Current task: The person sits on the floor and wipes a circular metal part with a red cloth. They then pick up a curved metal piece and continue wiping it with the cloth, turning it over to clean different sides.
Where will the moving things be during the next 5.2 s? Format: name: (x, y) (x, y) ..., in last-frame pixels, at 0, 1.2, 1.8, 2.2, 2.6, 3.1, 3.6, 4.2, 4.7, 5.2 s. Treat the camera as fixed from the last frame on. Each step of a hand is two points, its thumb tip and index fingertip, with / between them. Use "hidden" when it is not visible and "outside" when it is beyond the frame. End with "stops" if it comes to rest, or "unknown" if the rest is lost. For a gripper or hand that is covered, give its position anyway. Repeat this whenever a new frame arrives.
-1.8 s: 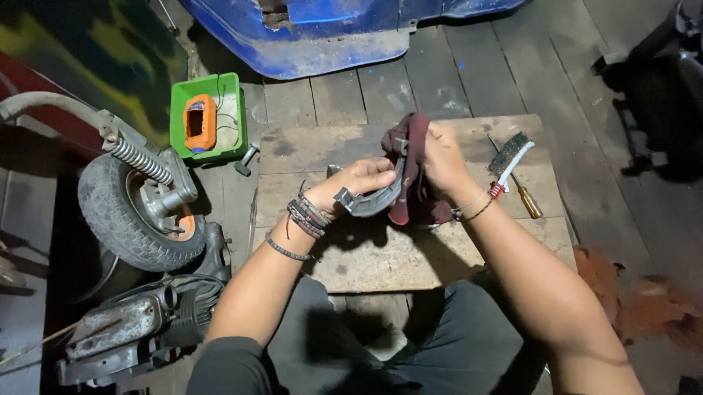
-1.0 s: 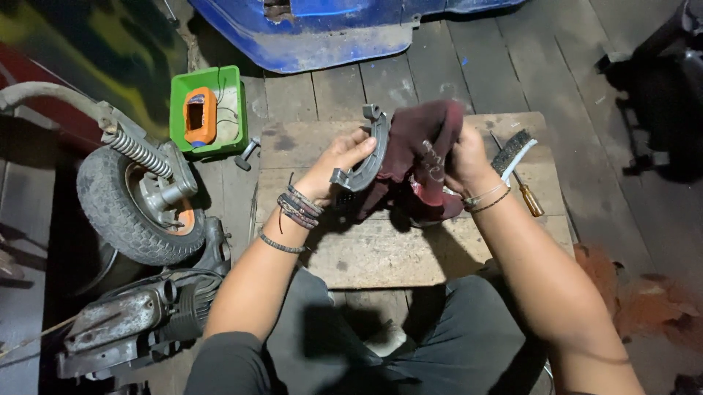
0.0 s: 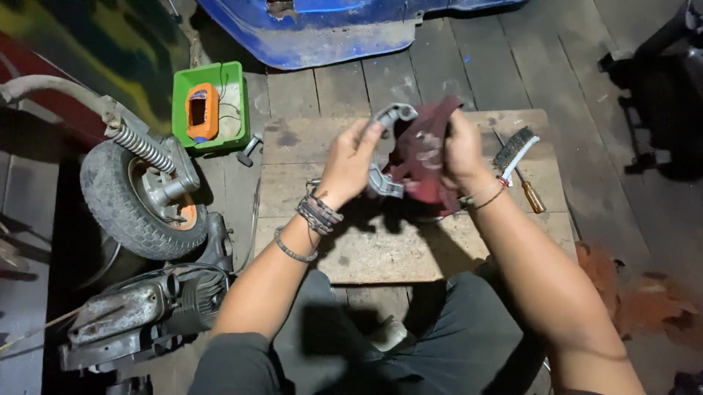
curved grey metal brake shoe: (376, 137) (384, 140) (381, 140) (390, 156) (381, 141) (358, 124) (356, 124) (361, 121) (359, 117) (368, 117)
dark red cloth: (425, 157) (417, 166) (412, 163) (405, 162) (413, 179) (435, 191) (435, 161) (409, 187) (381, 143) (376, 153)
left hand: (377, 126)/(384, 129) (390, 138)/(386, 142) (382, 134)/(386, 143) (386, 134)/(392, 146) (389, 148)/(383, 135) (365, 132)/(357, 126) (364, 132)/(356, 130) (368, 127)/(369, 123) (362, 121)/(364, 124) (354, 121)/(365, 126)
right hand: (431, 131)/(425, 116) (432, 116)/(425, 131) (428, 112)/(414, 130) (417, 125)/(403, 136) (412, 122)/(400, 130) (424, 156)/(440, 158) (459, 95)/(462, 112) (396, 139)/(403, 121) (382, 171)/(381, 154) (381, 182)/(376, 158)

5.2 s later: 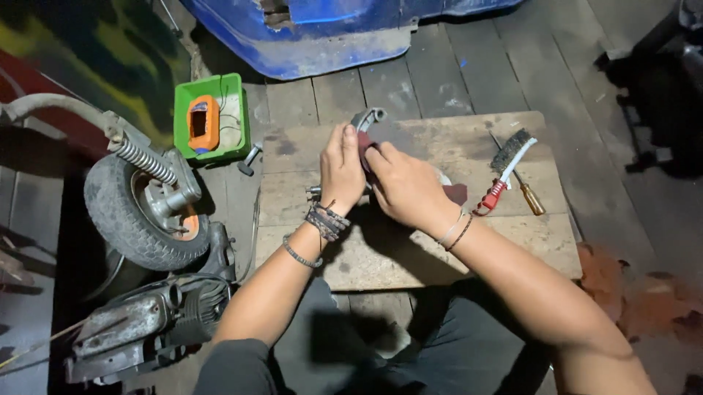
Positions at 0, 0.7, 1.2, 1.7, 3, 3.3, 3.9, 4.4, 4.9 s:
curved grey metal brake shoe: (361, 124) (369, 132) (369, 163) (373, 161) (359, 166) (362, 156) (365, 163) (365, 159) (365, 149)
dark red cloth: (371, 159) (377, 155) (404, 183) (405, 187) (401, 193) (379, 178) (404, 193) (398, 187) (375, 160)
left hand: (348, 129)/(359, 133) (357, 127)/(367, 140) (364, 133)/(373, 146) (365, 132)/(376, 151) (357, 127)/(368, 144) (357, 126)/(370, 139) (359, 128)/(370, 142) stops
right hand: (377, 187)/(372, 164) (384, 178)/(377, 159) (397, 153)/(388, 137) (404, 147)/(396, 132) (398, 164)/(388, 143) (383, 185)/(372, 167) (395, 160)/(388, 140) (388, 164)/(381, 147) (379, 175)/(371, 157)

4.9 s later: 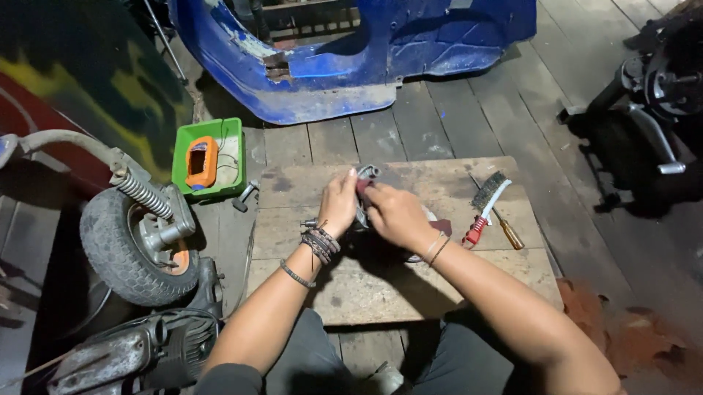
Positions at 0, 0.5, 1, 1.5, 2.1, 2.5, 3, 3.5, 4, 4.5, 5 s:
curved grey metal brake shoe: (359, 187) (355, 185) (358, 200) (361, 198) (354, 195) (354, 193) (356, 195) (354, 192) (352, 185) (353, 195) (356, 201)
dark red cloth: (368, 197) (363, 200) (391, 233) (386, 228) (394, 231) (393, 229) (384, 228) (368, 210) (362, 204) (366, 205) (391, 231)
right hand: (372, 211)/(364, 194) (368, 214)/(361, 197) (381, 198)/(376, 182) (377, 203)/(372, 188) (384, 194)/(377, 178) (381, 196)/(383, 191) (380, 203)/(373, 187) (373, 212)/(360, 202) (369, 220)/(360, 203) (374, 216)/(362, 199) (386, 200)/(378, 183)

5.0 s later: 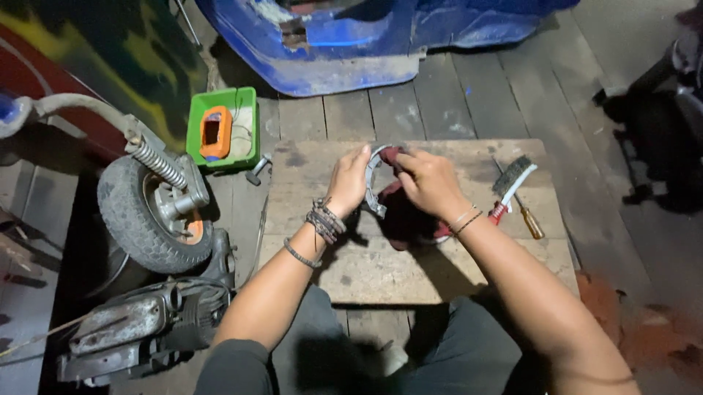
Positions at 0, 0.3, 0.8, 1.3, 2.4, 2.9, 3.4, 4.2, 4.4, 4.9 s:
dark red cloth: (404, 211) (402, 206) (406, 206) (402, 206) (401, 211) (374, 190) (379, 182) (406, 208) (379, 185) (400, 210)
left hand: (368, 144)/(379, 155) (368, 147)/(379, 161) (362, 141)/(370, 161) (359, 135)/(366, 159) (372, 151)/(377, 173) (364, 142)/(375, 162) (367, 149)/(375, 167) (371, 148)/(376, 168) (364, 142)/(376, 163) (366, 148)/(374, 171)
right hand: (401, 178)/(393, 160) (389, 181)/(380, 165) (402, 168)/(395, 150) (397, 174)/(396, 157) (395, 185)/(384, 172) (380, 204)/(369, 188) (384, 194)/(375, 176) (403, 172)/(396, 157) (384, 194)/(375, 183) (392, 185)/(383, 173)

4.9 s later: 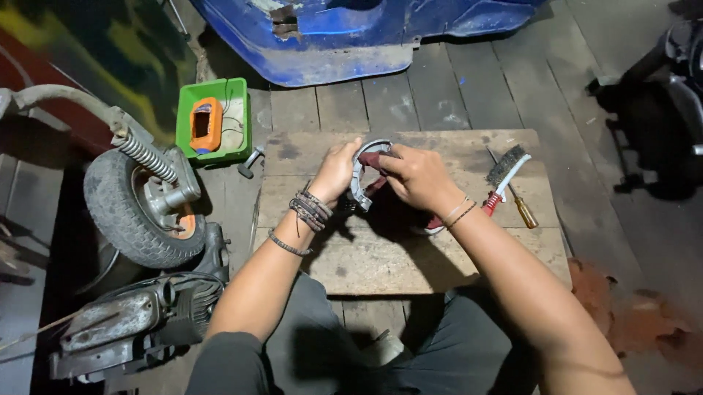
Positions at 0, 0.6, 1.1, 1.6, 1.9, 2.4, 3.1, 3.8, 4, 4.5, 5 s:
curved grey metal brake shoe: (357, 170) (353, 160) (355, 168) (357, 156) (360, 172) (357, 162) (356, 168) (358, 171) (361, 171) (346, 154) (344, 147)
dark red cloth: (395, 203) (370, 188) (404, 203) (372, 188) (404, 203) (368, 188) (405, 206) (400, 209) (410, 200) (365, 197) (364, 202)
left hand: (361, 141)/(369, 163) (359, 133)/(371, 155) (354, 142)/(362, 165) (360, 130)/(371, 151) (364, 144)/(372, 162) (358, 143)/(371, 163) (359, 138)/(367, 158) (359, 139)/(369, 159) (360, 143)/(369, 160) (345, 137)/(358, 145) (342, 124)/(359, 136)
right hand: (388, 178)/(379, 165) (369, 199)/(361, 184) (401, 166)/(392, 153) (372, 199)/(365, 183) (400, 171)/(390, 156) (370, 200)/(363, 182) (403, 169)/(395, 154) (389, 179)/(380, 168) (409, 168)/(400, 155) (368, 209)/(359, 194) (375, 215)/(364, 202)

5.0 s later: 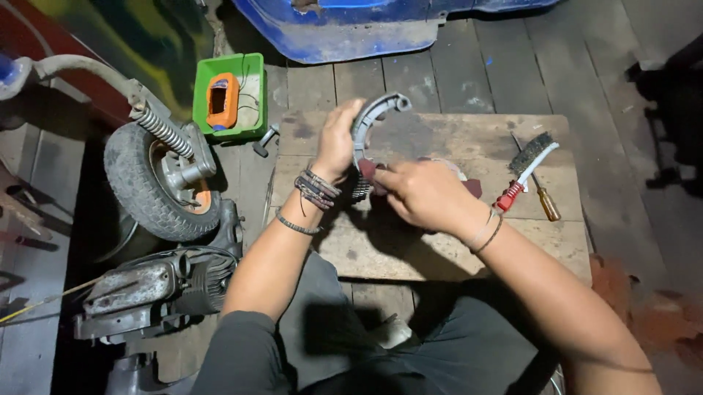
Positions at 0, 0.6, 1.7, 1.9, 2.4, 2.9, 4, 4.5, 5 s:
curved grey metal brake shoe: (360, 126) (345, 114) (364, 123) (350, 114) (362, 120) (321, 100) (356, 115) (333, 104) (333, 106)
dark red cloth: (379, 184) (375, 183) (383, 175) (387, 190) (394, 220) (408, 205) (403, 220) (410, 212) (402, 223)
left hand: (359, 101)/(376, 115) (333, 94)/(357, 99) (355, 101)/(371, 121) (335, 97)/(355, 116) (350, 99)/(366, 122) (305, 86)/(332, 92) (342, 100)/(360, 111) (314, 94)/(337, 103) (316, 92)/(337, 107)
right hand: (390, 198)/(379, 184) (385, 192)/(375, 176) (393, 198)/(384, 168) (397, 202)/(382, 174) (388, 202)/(363, 174) (401, 179)/(396, 154) (377, 200)/(373, 179) (377, 190)/(372, 171) (392, 184)/(386, 188)

